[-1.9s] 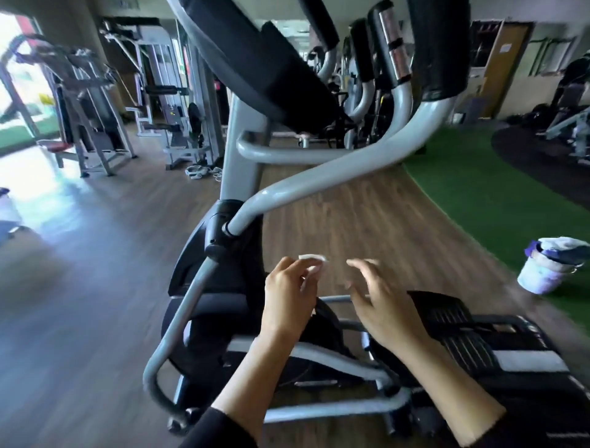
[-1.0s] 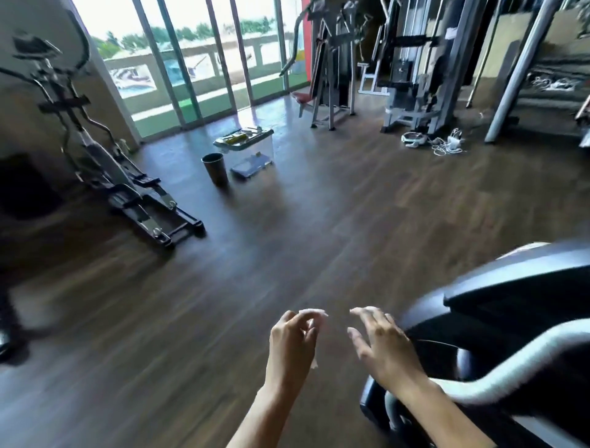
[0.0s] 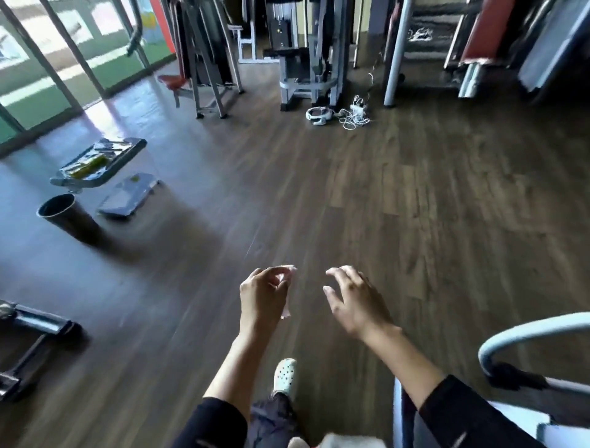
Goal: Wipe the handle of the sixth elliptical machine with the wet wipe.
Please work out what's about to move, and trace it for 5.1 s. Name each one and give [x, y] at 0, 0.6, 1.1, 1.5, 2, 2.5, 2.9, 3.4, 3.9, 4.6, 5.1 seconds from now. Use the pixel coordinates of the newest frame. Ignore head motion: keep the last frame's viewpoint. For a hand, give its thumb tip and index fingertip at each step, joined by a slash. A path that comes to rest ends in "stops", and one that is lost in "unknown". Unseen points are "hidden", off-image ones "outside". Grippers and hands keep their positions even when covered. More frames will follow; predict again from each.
white wet wipe: [287, 288] [392, 169] [552, 140] outside outside hidden hidden hidden hidden hidden hidden
left hand: [293, 272]/[295, 270] [403, 160]/[404, 160] [558, 138]/[567, 136] outside outside unknown
right hand: [325, 287]/[326, 274] [415, 183]/[420, 190] [570, 163]/[584, 164] outside outside unknown

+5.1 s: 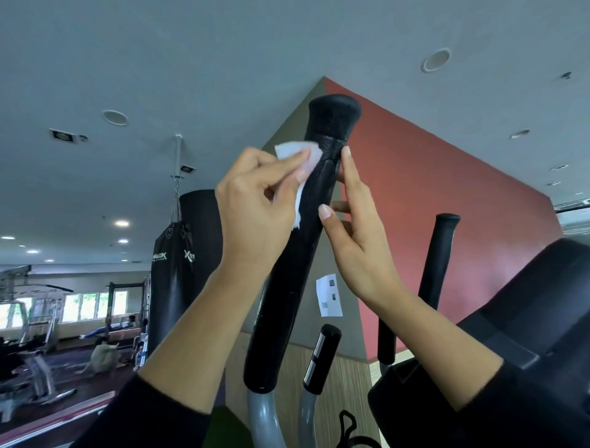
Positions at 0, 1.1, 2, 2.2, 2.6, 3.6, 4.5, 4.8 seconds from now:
white wet wipe: [301, 164] [304, 161] [326, 147] [322, 149] [307, 154] [292, 207] [306, 196] [315, 179]
left hand: [305, 163]/[302, 137] [304, 163]/[303, 140] [308, 159]/[333, 141] [307, 156]/[324, 136] [312, 154]/[309, 130] [294, 206]/[286, 177] [305, 201]/[308, 181] [306, 187]/[319, 166]
right hand: [322, 210]/[344, 150] [327, 199]/[347, 146] [325, 207]/[347, 150] [324, 207]/[347, 151] [323, 207]/[346, 150] [316, 231]/[342, 170] [318, 227]/[346, 176] [316, 225]/[346, 174]

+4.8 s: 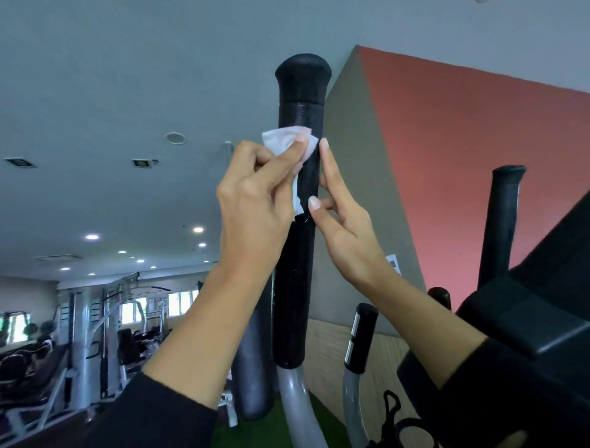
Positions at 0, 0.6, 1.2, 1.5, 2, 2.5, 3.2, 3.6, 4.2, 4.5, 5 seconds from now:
white wet wipe: [293, 151] [292, 184] [278, 246] [280, 242] [289, 265] [277, 253] [264, 234] [271, 238] [272, 235] [271, 297] [270, 289]
left hand: [286, 161]/[294, 136] [282, 196]/[294, 175] [272, 256]/[279, 232] [284, 257]/[278, 230] [294, 278]/[291, 252] [282, 263]/[277, 237] [265, 236]/[262, 214] [274, 245]/[269, 219] [275, 243]/[270, 218] [277, 306]/[269, 281] [273, 292]/[269, 270]
right hand: [309, 199]/[326, 139] [314, 208]/[326, 141] [313, 216]/[322, 151] [313, 217]/[321, 152] [314, 228]/[322, 165] [301, 235]/[318, 169] [289, 222]/[309, 163] [294, 229]/[308, 170] [295, 220]/[295, 158] [286, 261]/[291, 203] [288, 294]/[293, 244]

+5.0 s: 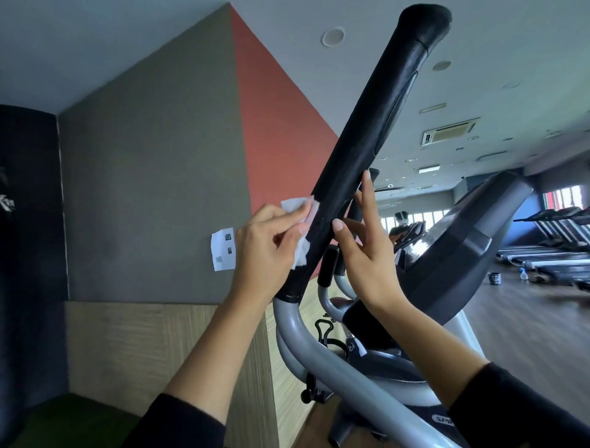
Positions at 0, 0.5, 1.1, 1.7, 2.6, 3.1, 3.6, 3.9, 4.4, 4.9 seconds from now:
white wet wipe: [301, 218] [290, 250] [310, 239] [302, 247] [332, 213] [305, 280] [301, 279] [295, 262] [284, 260] [278, 264]
left hand: [303, 222]/[307, 198] [291, 263]/[291, 235] [303, 254]/[313, 228] [297, 264]/[304, 236] [328, 225]/[331, 201] [304, 296]/[311, 268] [304, 295]/[304, 273] [299, 275]/[292, 250] [284, 271]/[281, 245] [272, 274]/[277, 248]
right hand: [335, 222]/[366, 173] [328, 241]/[355, 193] [335, 230]/[361, 184] [335, 228]/[365, 183] [329, 236]/[357, 188] [317, 251]/[335, 210] [316, 257]/[332, 214] [322, 255]/[335, 213] [315, 263]/[333, 218] [310, 268]/[338, 222]

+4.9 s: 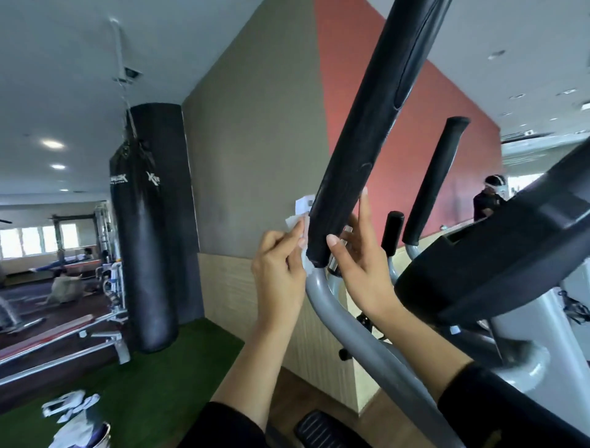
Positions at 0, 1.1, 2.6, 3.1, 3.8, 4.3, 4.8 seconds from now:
white wet wipe: [301, 231] [307, 214] [268, 313] [311, 257] [343, 224] [343, 223] [339, 231]
left hand: [295, 239]/[300, 216] [300, 221]/[307, 196] [265, 315]/[271, 300] [313, 261]/[314, 246] [342, 223]/[347, 222] [343, 222]/[345, 217] [340, 233]/[340, 229]
right hand: [332, 236]/[365, 189] [345, 210]/[381, 166] [280, 322]/[294, 303] [318, 271]/[343, 251] [349, 253]/[354, 228] [351, 255]/[348, 231] [349, 257]/[348, 232]

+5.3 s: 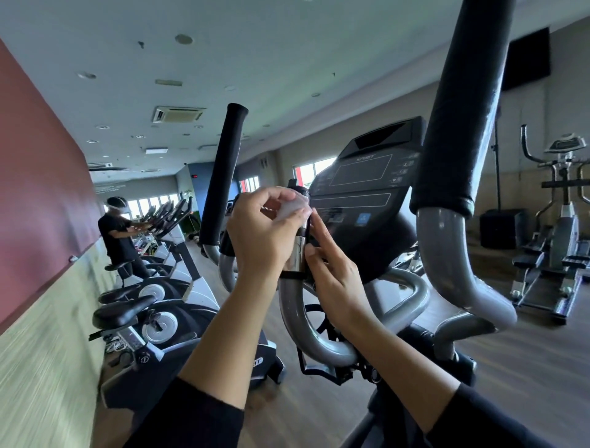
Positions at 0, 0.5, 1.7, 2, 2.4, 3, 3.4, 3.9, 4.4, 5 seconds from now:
white wet wipe: [292, 208] [295, 189] [278, 256] [283, 252] [287, 255] [292, 222] [291, 207] [294, 206] [299, 208] [299, 193]
left hand: [308, 207]/[298, 197] [307, 183]/[299, 176] [287, 254]/[282, 243] [295, 252]/[283, 245] [300, 261]/[287, 248] [304, 219]/[295, 210] [305, 209]/[292, 199] [302, 210]/[291, 193] [308, 212]/[299, 200] [310, 198]/[298, 186]
right hand: [309, 249]/[311, 207] [308, 252]/[311, 212] [308, 270]/[307, 228] [298, 282]/[307, 235] [290, 289]/[312, 230] [295, 290]/[318, 222] [300, 259]/[316, 215] stops

